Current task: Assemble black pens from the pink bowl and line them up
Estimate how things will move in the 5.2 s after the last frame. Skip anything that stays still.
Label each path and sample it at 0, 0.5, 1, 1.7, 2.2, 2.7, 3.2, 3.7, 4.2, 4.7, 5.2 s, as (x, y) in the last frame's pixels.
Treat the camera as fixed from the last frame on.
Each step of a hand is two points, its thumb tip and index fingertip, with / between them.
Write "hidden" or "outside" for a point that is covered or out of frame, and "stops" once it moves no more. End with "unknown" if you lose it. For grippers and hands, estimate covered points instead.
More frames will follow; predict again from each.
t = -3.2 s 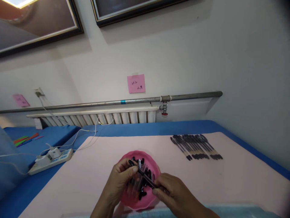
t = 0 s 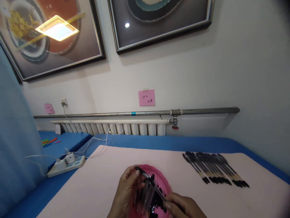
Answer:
black capped pen: (152, 183) (150, 183) (154, 189) (190, 173) (189, 169) stops
left hand: (141, 170)/(139, 167) (136, 169)/(135, 165) (145, 174)/(143, 173) (148, 179)/(148, 174) (144, 177)/(144, 173) (133, 170)/(133, 169) (141, 185)/(142, 187) (140, 193)/(142, 191) (140, 189)/(142, 190) (151, 201)/(152, 203) (164, 201)/(165, 206)

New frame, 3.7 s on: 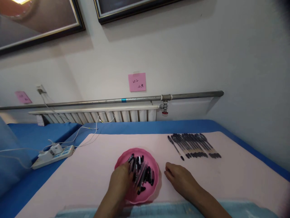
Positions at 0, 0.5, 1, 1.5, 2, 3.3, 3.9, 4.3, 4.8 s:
clear pen barrel: hidden hidden hidden (155, 167) (167, 167) (152, 182) (155, 176) (169, 166) (167, 167)
black ink refill: hidden hidden hidden hidden hidden (132, 156) (152, 168) (168, 158) (167, 160)
left hand: (131, 172)/(133, 170) (131, 169)/(133, 170) (141, 177)/(141, 178) (152, 176)/(152, 180) (143, 180)/(142, 177) (135, 157)/(133, 154) (148, 166)/(149, 162) (137, 174)/(140, 177) unknown
right hand: (167, 170)/(171, 177) (168, 170)/(170, 177) (168, 170)/(170, 177) (155, 169)/(152, 171) (165, 158)/(166, 166) (152, 186)/(151, 191) (152, 176)/(150, 180) (165, 159)/(163, 160) (164, 160)/(164, 164)

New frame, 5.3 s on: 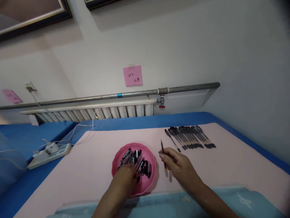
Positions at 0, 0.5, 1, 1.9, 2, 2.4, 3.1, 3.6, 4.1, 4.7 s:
small black end plug: hidden hidden (149, 169) (150, 169) (150, 168) (147, 163) (146, 164) (146, 166) (150, 165) (161, 171)
left hand: (133, 178)/(140, 179) (141, 174)/(141, 175) (151, 172)/(147, 171) (150, 169)/(148, 169) (149, 167)/(147, 168) (147, 161)/(144, 158) (142, 155)/(150, 171) (143, 155)/(151, 172) (141, 157)/(141, 166) (130, 159)/(132, 162)
right hand: (160, 154)/(161, 158) (165, 147)/(165, 153) (165, 148)/(163, 152) (164, 151)/(161, 153) (164, 151)/(161, 154) (164, 149)/(163, 155) (162, 150)/(162, 156) (161, 150)/(161, 156) (164, 148)/(164, 155) (165, 148)/(169, 157)

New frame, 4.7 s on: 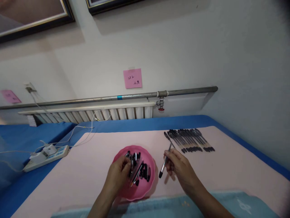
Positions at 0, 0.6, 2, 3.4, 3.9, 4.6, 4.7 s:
clear pen barrel: (165, 160) (164, 161) (161, 168) (156, 183) (150, 176) (164, 153) (165, 154)
small black end plug: (160, 175) (159, 177) (162, 187) (170, 208) hidden hidden hidden
black rubber pen grip: hidden hidden (139, 164) (143, 166) (142, 164) (161, 140) (162, 141)
left hand: (129, 162)/(131, 165) (138, 173)/(142, 175) (141, 164)/(140, 161) (145, 166)/(141, 166) (138, 157)/(140, 157) (132, 155)/(131, 153) (130, 156)/(129, 154)
right hand: (165, 151)/(169, 160) (162, 152)/(166, 161) (158, 157)/(157, 161) (148, 177)/(151, 177) (146, 175)/(149, 181) (163, 154)/(160, 154) (164, 155)/(162, 155)

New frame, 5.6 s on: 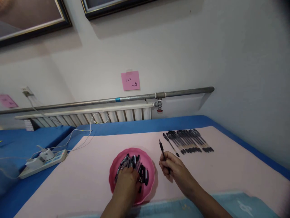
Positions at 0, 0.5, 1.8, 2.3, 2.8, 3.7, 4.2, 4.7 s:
clear pen barrel: (164, 159) (164, 160) (161, 160) (147, 173) (148, 173) (148, 174) (147, 174) (145, 174)
black rubber pen grip: (161, 147) (160, 148) (154, 151) (138, 166) (139, 166) (140, 165) (139, 165) (136, 165)
silver pen tip cone: hidden hidden hidden (128, 158) (133, 159) (135, 159) (134, 160) (132, 159)
left hand: (139, 181)/(140, 180) (141, 180)/(143, 181) (139, 173)/(141, 174) (129, 157)/(128, 155) (132, 158)/(130, 156) (136, 159)/(136, 159) (134, 158)/(134, 159) (132, 157)/(133, 159)
right hand: (162, 162)/(164, 160) (161, 163)/(163, 162) (158, 161)/(158, 166) (147, 175)/(142, 178) (146, 175)/(142, 179) (147, 176)/(146, 180) (146, 175)/(148, 182) (144, 176)/(144, 180)

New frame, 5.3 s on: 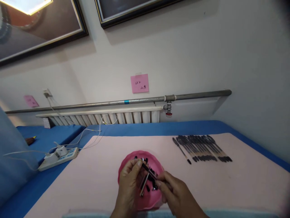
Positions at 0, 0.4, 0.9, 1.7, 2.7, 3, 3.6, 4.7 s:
clear pen barrel: (156, 179) (156, 178) (171, 165) (169, 167) (164, 171) (162, 173) (157, 177) (182, 156)
black rubber pen grip: (146, 168) (147, 168) (163, 155) (160, 157) (154, 168) (153, 172) hidden hidden
silver pen tip cone: (142, 163) (143, 163) (159, 149) (156, 152) (149, 166) hidden hidden hidden
clear and black pen cap: hidden hidden hidden hidden (140, 167) (143, 170) (142, 169) (178, 148)
left hand: (141, 160)/(140, 162) (143, 162)/(141, 163) (152, 180)/(158, 180) (150, 184)/(150, 181) (140, 169)/(145, 167) (140, 172)/(146, 168) (146, 171)/(144, 168) (150, 170)/(150, 169)
right hand: (156, 180)/(157, 189) (156, 181)/(157, 188) (168, 166)/(170, 172) (167, 168)/(169, 174) (164, 173)/(158, 171) (166, 175)/(159, 172) (160, 179)/(153, 178) (194, 169)/(185, 167)

